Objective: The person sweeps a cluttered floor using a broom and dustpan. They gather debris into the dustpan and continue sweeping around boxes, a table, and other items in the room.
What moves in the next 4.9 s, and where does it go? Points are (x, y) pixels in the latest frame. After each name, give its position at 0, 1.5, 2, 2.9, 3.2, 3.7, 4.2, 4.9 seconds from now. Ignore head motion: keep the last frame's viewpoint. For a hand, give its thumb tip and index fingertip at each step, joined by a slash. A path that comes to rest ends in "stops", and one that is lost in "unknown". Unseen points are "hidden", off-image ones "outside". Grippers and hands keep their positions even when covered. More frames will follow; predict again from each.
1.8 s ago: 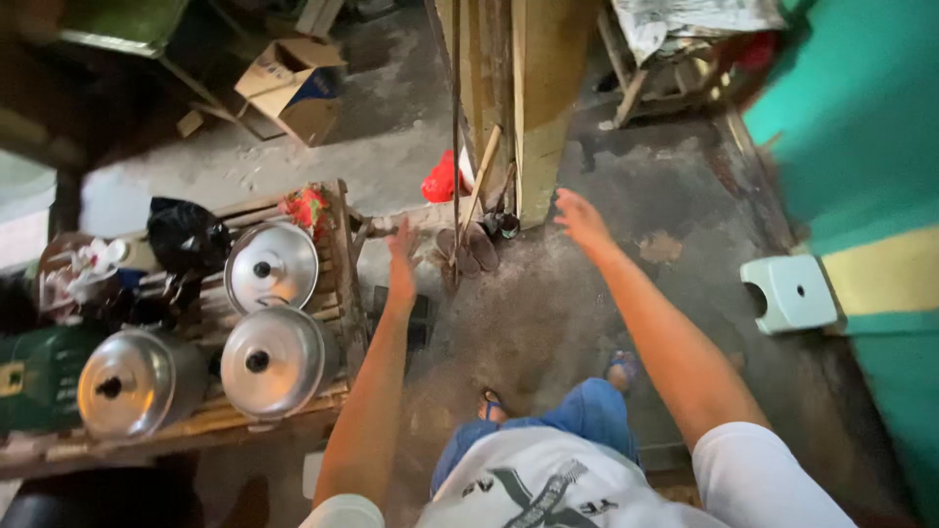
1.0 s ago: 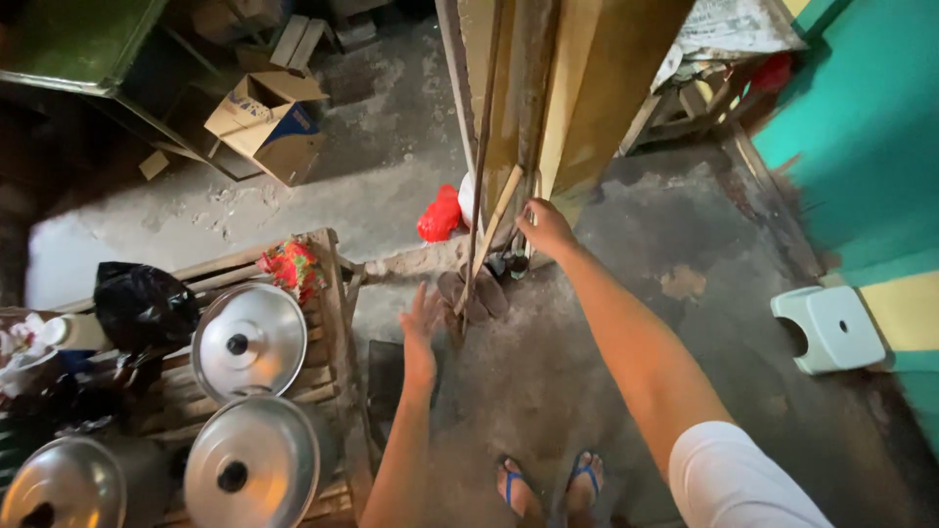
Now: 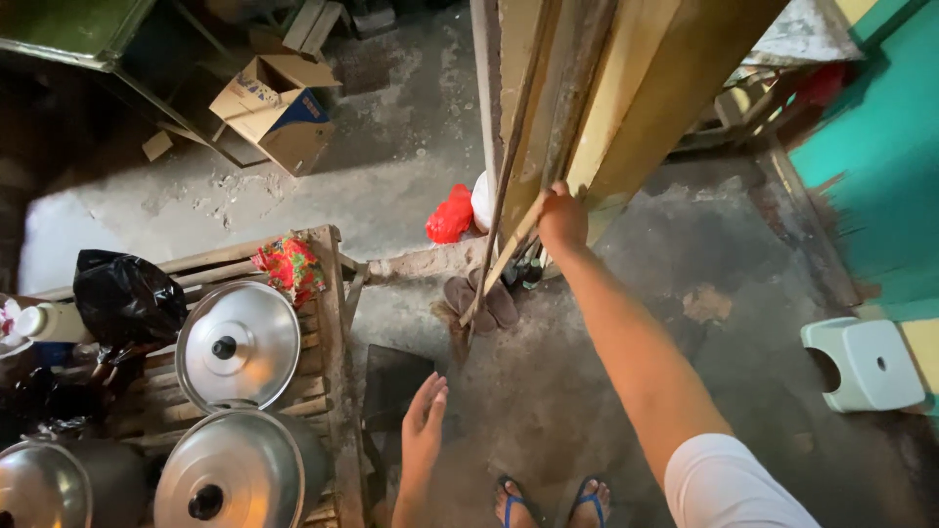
wooden-handled broom: (502, 260) (508, 277) (536, 256) (618, 395) (606, 401) (772, 420) (734, 375) (815, 382)
black long-handled dustpan: (390, 381) (390, 381) (390, 381) (404, 385) (436, 399) (543, 418) (643, 363) (712, 300)
left hand: (442, 395)/(437, 374) (429, 426)/(432, 411) (428, 441)/(430, 430) (388, 399)/(399, 410) (414, 441)/(428, 450) (497, 444)/(511, 453) (618, 395)/(623, 407) (688, 317)/(687, 327)
right hand: (549, 212)/(548, 205) (568, 224)/(561, 217) (610, 206)/(606, 191) (722, 466)/(716, 460) (679, 493)/(666, 455) (773, 517)/(782, 498) (694, 380)/(689, 386) (776, 425)/(785, 419)

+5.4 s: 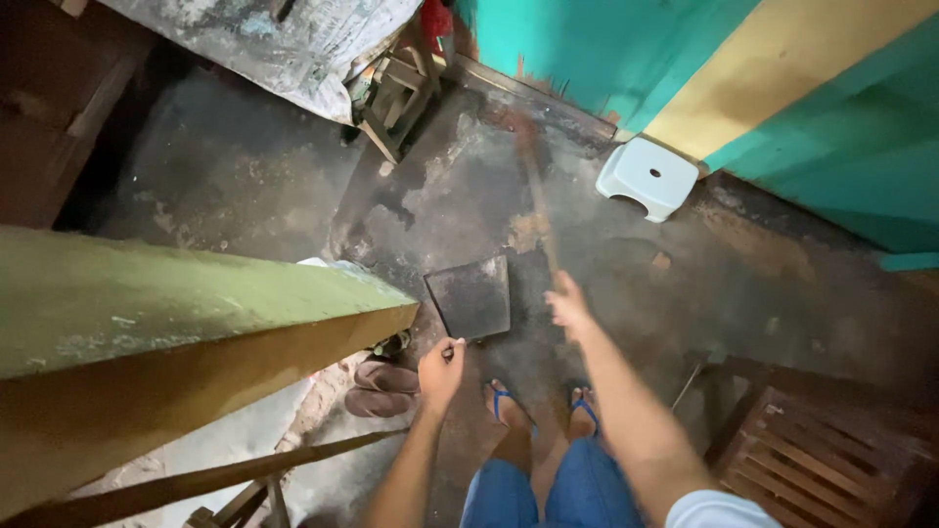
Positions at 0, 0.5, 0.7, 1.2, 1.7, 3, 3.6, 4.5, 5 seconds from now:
wooden-handled broom: (540, 202) (494, 224) (505, 186) (530, 212) (564, 207) (532, 223) (448, 218) (470, 234) (406, 265)
black long-handled dustpan: (471, 299) (470, 283) (474, 284) (473, 284) (469, 279) (464, 302) (462, 315) (458, 322) (443, 337)
left hand: (461, 343)/(461, 349) (458, 339)/(457, 343) (458, 333)/(456, 338) (462, 328)/(461, 335) (463, 324)/(460, 335) (463, 339)/(461, 352) (462, 347)/(462, 358) (461, 357)/(458, 366) (453, 356)/(451, 365)
right hand: (548, 296)/(562, 276) (508, 287)/(509, 267) (526, 280)/(535, 255) (515, 273)/(524, 263) (552, 267)/(557, 255) (529, 298)/(543, 278) (481, 297)/(485, 276) (480, 290)/(486, 277) (417, 282)/(423, 283)

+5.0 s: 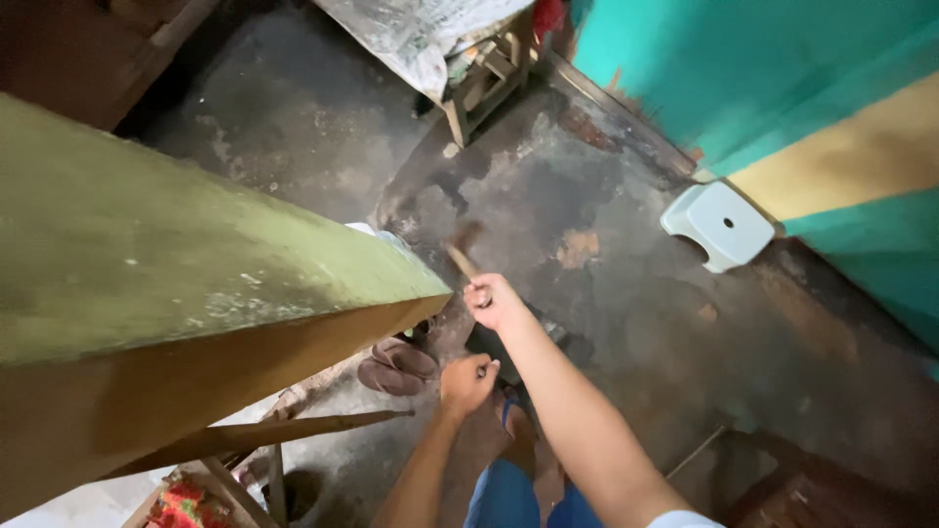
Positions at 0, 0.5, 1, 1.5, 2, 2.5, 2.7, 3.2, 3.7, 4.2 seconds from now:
wooden-handled broom: (464, 261) (522, 231) (553, 216) (496, 165) (416, 113) (349, 35) (333, 8) outside outside outside
black long-handled dustpan: (491, 346) (508, 315) (516, 273) (490, 217) (410, 161) (351, 87) (326, 44) outside outside outside
left hand: (495, 366)/(490, 374) (492, 336)/(488, 348) (482, 269)/(485, 284) (442, 212)/(464, 232) (359, 143)/(377, 160) (301, 73)/(318, 89) (265, 32)/(283, 51) outside outside outside
right hand: (471, 281)/(476, 283) (565, 310)/(561, 303) (598, 270)/(596, 259) (574, 198)/(568, 190) (491, 151)/(487, 143) (423, 69)/(430, 64) (406, 34)/(403, 36) outside outside outside

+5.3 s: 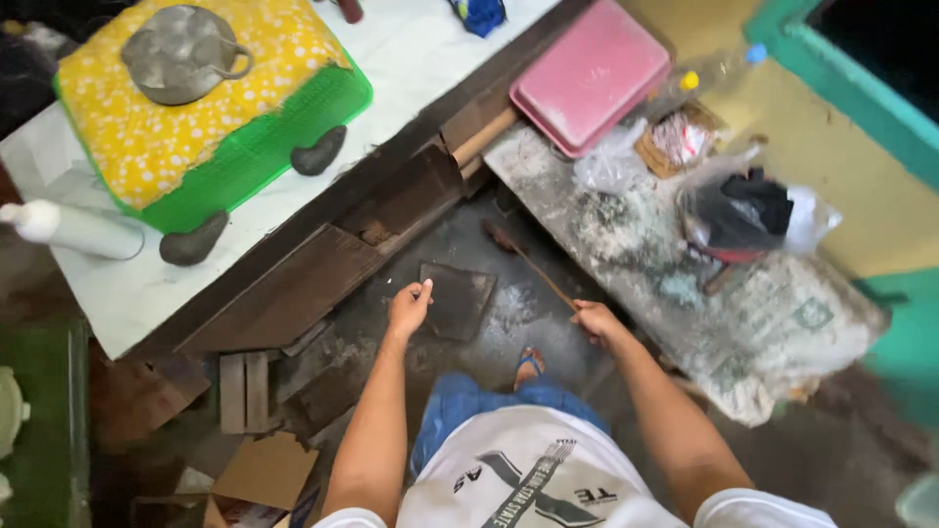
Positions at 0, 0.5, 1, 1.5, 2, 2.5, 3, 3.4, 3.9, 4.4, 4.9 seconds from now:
wooden-handled broom: (534, 267) (551, 341) (592, 445) (689, 503) (583, 424) (562, 412) (545, 400) (513, 380) (495, 391) (547, 441) (495, 387)
black long-handled dustpan: (458, 301) (455, 308) (444, 325) (462, 359) (469, 375) (434, 367) (417, 362) (413, 366) (389, 376) (388, 372) (398, 379)
left hand: (429, 282)/(431, 299) (423, 280)/(419, 296) (425, 305)/(418, 314) (418, 338)/(417, 349) (402, 364)/(407, 379) (393, 365)/(392, 377) (375, 363)/(374, 373) (372, 370)/(371, 381) (348, 378)/(347, 388) (358, 375)/(355, 383) (361, 379)/(358, 390)
right hand: (569, 319)/(573, 304) (550, 414)/(541, 420) (525, 501)/(536, 505) outside (515, 446)/(544, 445) (527, 485)/(545, 468) (499, 437)/(509, 429) (472, 452)/(489, 431) (461, 433)/(466, 420) (488, 490)/(513, 479) (466, 447)/(487, 437)

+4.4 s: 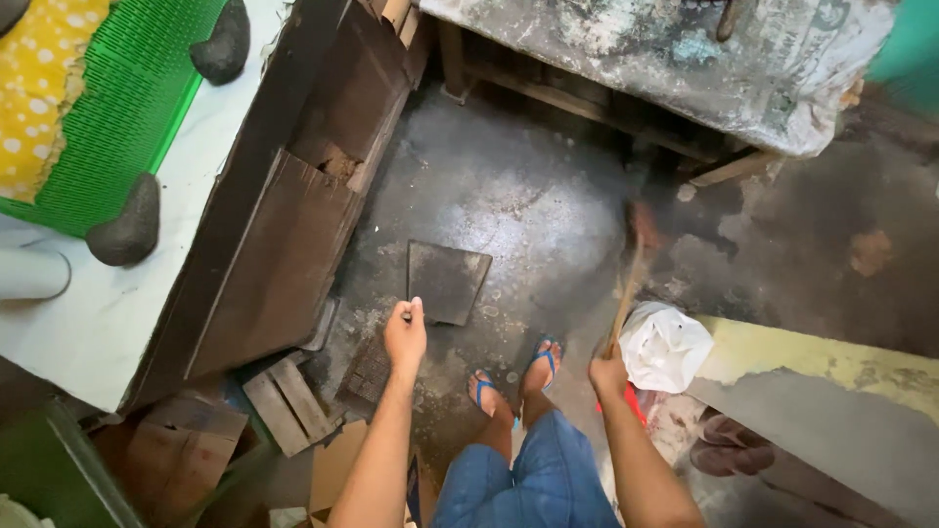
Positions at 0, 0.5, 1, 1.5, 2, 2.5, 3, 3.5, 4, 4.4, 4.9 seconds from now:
wooden-handled broom: (629, 282) (554, 257) (551, 280) (568, 295) (617, 260) (589, 209) (562, 212) (558, 202) (562, 169) (547, 162) (518, 212)
black long-handled dustpan: (446, 283) (461, 281) (463, 290) (461, 290) (461, 281) (462, 282) (468, 258) (485, 260) (504, 252) (483, 259) (458, 276)
left hand: (417, 300)/(417, 312) (423, 300)/(425, 314) (430, 307)/(432, 322) (423, 306)/(425, 321) (421, 307)/(425, 321) (426, 305)/(429, 321) (429, 292)/(434, 309) (439, 294)/(452, 309) (448, 299)/(468, 316) (437, 309)/(457, 325) (423, 329)/(442, 344)
right hand: (595, 356)/(612, 336) (555, 327)/(568, 309) (534, 340)/(540, 321) (529, 348)/(544, 339) (578, 326)/(591, 310) (576, 276)/(585, 259) (581, 290)/(583, 266) (578, 279)/(580, 264) (577, 241)/(577, 234) (580, 237)/(577, 228) (584, 280)/(569, 257)

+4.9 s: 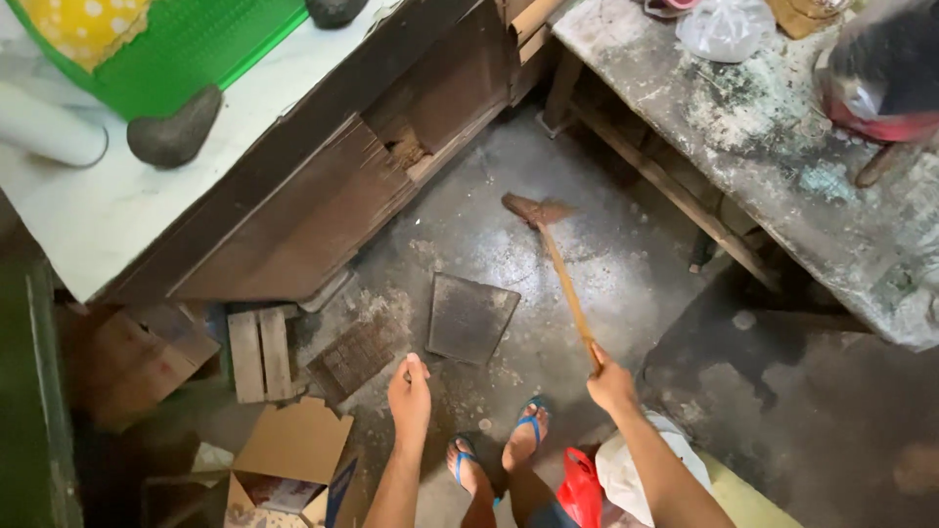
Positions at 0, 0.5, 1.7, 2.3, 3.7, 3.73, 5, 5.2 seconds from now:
wooden-handled broom: (562, 274) (542, 237) (526, 215) (510, 278) (506, 315) (504, 308) (497, 259) (520, 320)
black long-handled dustpan: (471, 318) (466, 332) (441, 335) (445, 348) (441, 368) (440, 367) (450, 364) (445, 379)
left hand: (411, 358)/(425, 382) (404, 377)/(420, 402) (399, 393)/(412, 415) (398, 393)/(415, 414) (410, 410)/(421, 435) (410, 409)/(421, 434) (412, 414)/(422, 435) (402, 414)/(418, 437)
right hand: (600, 376)/(594, 344) (561, 328)/(561, 306) (537, 298)/(540, 268) (564, 372)/(556, 344) (583, 397)/(573, 369) (579, 389)/(569, 361) (538, 336)/(532, 314) (577, 423)/(572, 389)

